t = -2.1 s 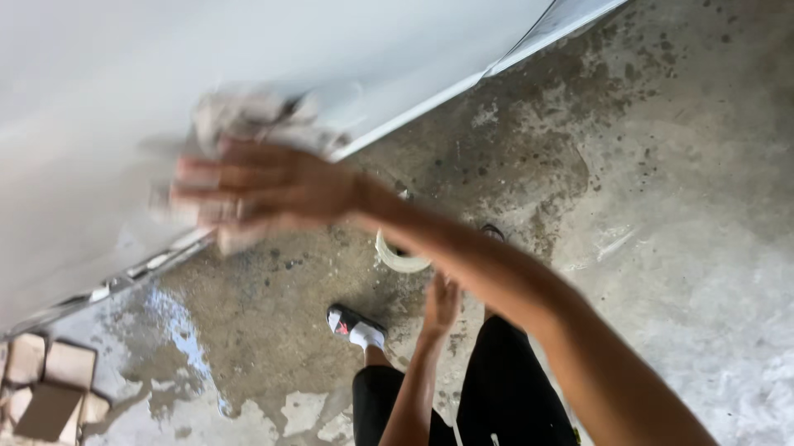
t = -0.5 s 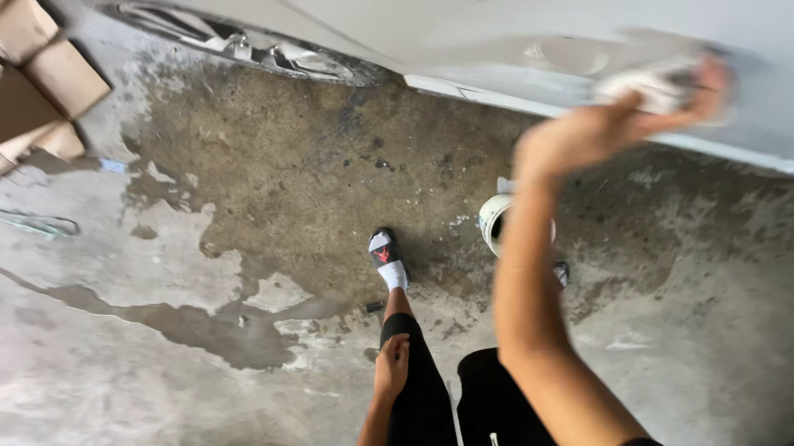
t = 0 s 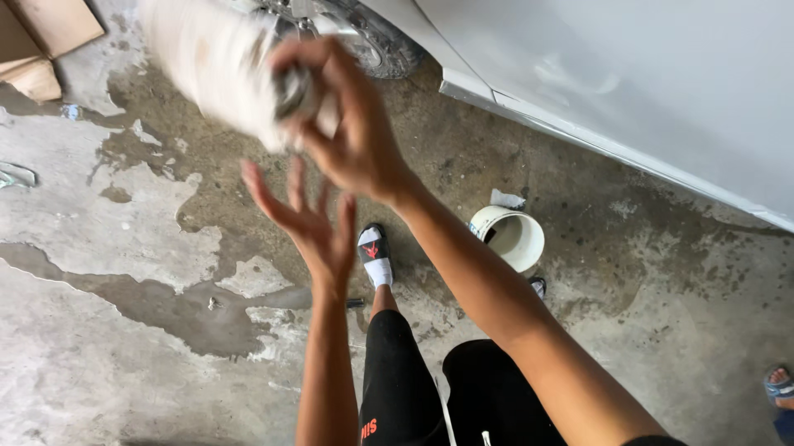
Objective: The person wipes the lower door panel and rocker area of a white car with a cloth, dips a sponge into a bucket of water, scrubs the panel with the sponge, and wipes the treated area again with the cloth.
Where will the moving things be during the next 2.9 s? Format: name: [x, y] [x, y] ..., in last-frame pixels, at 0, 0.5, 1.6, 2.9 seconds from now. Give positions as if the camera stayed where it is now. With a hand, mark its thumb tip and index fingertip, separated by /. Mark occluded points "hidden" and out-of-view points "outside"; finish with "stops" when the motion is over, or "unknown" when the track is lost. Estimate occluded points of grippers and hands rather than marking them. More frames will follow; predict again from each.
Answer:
off-white cloth: [230, 68] [451, 69] hidden hidden
left hand: [345, 206]/[266, 189] [528, 71]/[491, 45] [658, 247]/[685, 226] [354, 17]/[311, 2]
right hand: [277, 114]/[276, 68] [557, 253]/[553, 236] [790, 196]/[766, 196] [497, 169]/[492, 143]

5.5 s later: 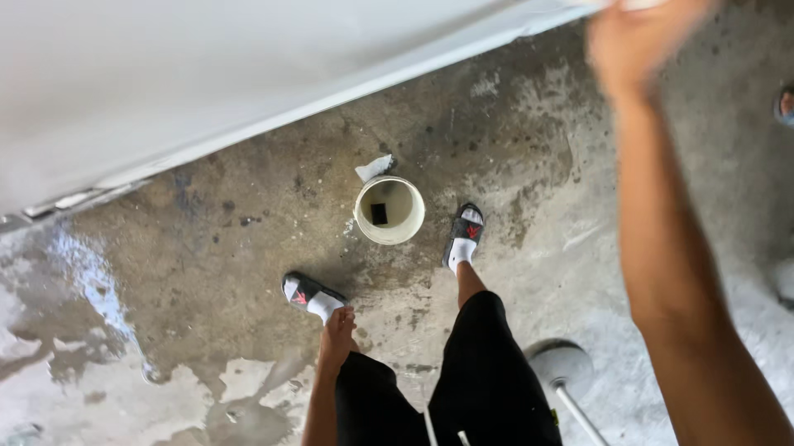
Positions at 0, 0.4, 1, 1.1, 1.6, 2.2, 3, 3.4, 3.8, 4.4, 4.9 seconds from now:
off-white cloth: [627, 4] [518, 122] [383, 269] [419, 272] [474, 262] [461, 320] outside [455, 404] [432, 311] [427, 390] [434, 372]
left hand: [351, 307]/[353, 302] [327, 324]/[331, 315] [382, 258]/[375, 245] [422, 274]/[426, 253] [464, 241]/[469, 220] [490, 290]/[510, 257] [576, 441]/outside [525, 394]/[542, 416] [439, 270]/[460, 267] [471, 414]/[482, 428] [448, 346]/[472, 322]

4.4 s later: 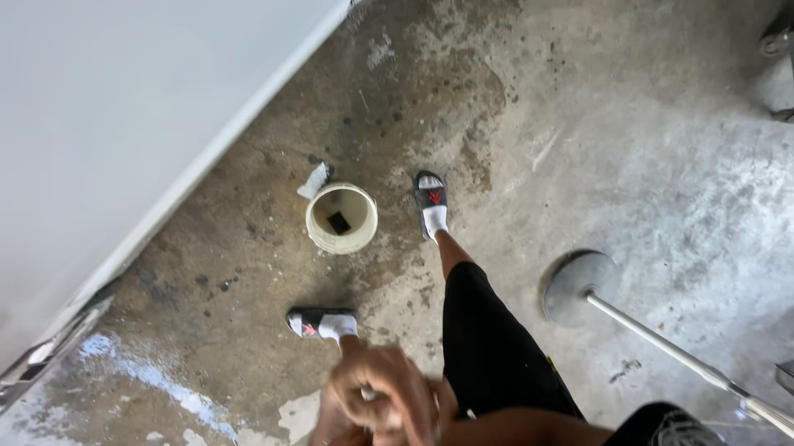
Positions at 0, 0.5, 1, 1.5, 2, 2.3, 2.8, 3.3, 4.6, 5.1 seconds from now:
off-white cloth: [370, 395] [397, 363] [369, 282] [368, 242] [363, 240] [364, 266] [360, 247] [389, 234] hidden hidden
left hand: [392, 413]/[405, 422] [394, 335]/[407, 303] [347, 263]/[343, 245] [329, 223]/[318, 212] [341, 235]/[332, 213] [338, 252]/[341, 231] [341, 250]/[341, 232] [366, 242]/[367, 228] [369, 384]/[351, 374] [306, 420]/[304, 404]
right hand: [374, 421]/[363, 431] [396, 399]/[396, 387] [362, 307]/[366, 294] [364, 263]/[366, 224] [378, 226]/[368, 205] [362, 259]/[363, 234] [365, 244]/[366, 233] [394, 232]/[394, 217] unknown

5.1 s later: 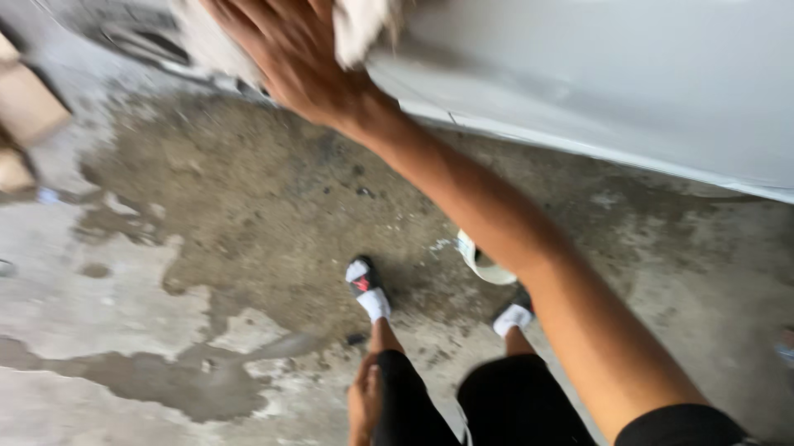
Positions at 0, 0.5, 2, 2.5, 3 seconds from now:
off-white cloth: hidden [577, 145] hidden [787, 178] [694, 130]
left hand: [376, 357]/[375, 343] [359, 347]/[356, 336] [489, 303]/[484, 291] [501, 314]/[498, 302] [503, 302]/[500, 291]

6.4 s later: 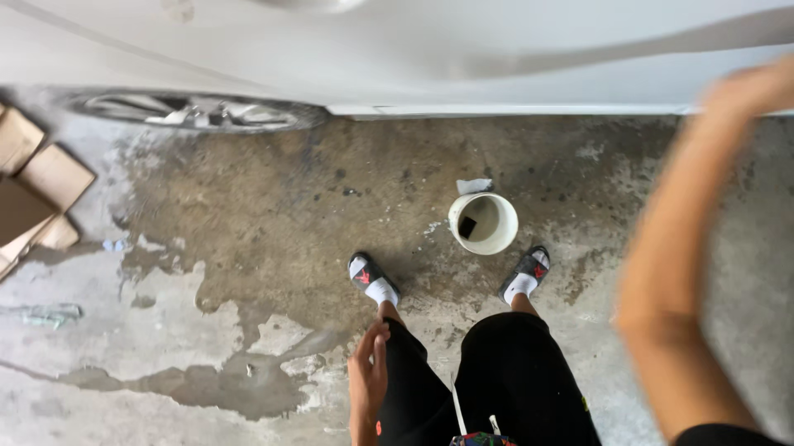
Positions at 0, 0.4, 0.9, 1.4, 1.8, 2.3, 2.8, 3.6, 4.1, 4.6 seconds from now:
off-white cloth: hidden [115, 248] [617, 253] outside outside outside outside outside [525, 389] [473, 336]
left hand: [378, 336]/[380, 323] [237, 304]/[237, 278] [283, 435]/[284, 417] [509, 441]/[515, 400] outside/[516, 426] outside outside outside [626, 319]/[627, 311] [491, 305]/[498, 298]

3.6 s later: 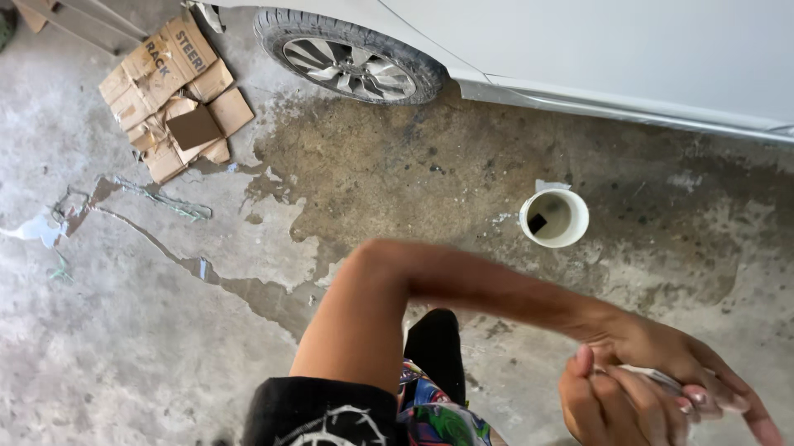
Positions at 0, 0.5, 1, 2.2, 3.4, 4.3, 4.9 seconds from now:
off-white cloth: [651, 382] [572, 323] [529, 292] [488, 293] [456, 282] [455, 301] [457, 246]
white plastic bucket: [553, 217] [553, 217] [553, 217] [553, 217] [553, 217] [553, 217] [532, 220]
left hand: [719, 398]/[751, 432] [694, 298]/[697, 294] [554, 268]/[562, 267] [491, 281]/[490, 279] [460, 265]/[461, 269] [461, 290]/[462, 282] [458, 249]/[461, 238]
right hand: [592, 336]/[598, 368] [572, 273]/[579, 276] [542, 274]/[548, 285] [503, 275]/[498, 274] [472, 267]/[468, 266] [526, 243]/[547, 242] [522, 226]/[530, 225]

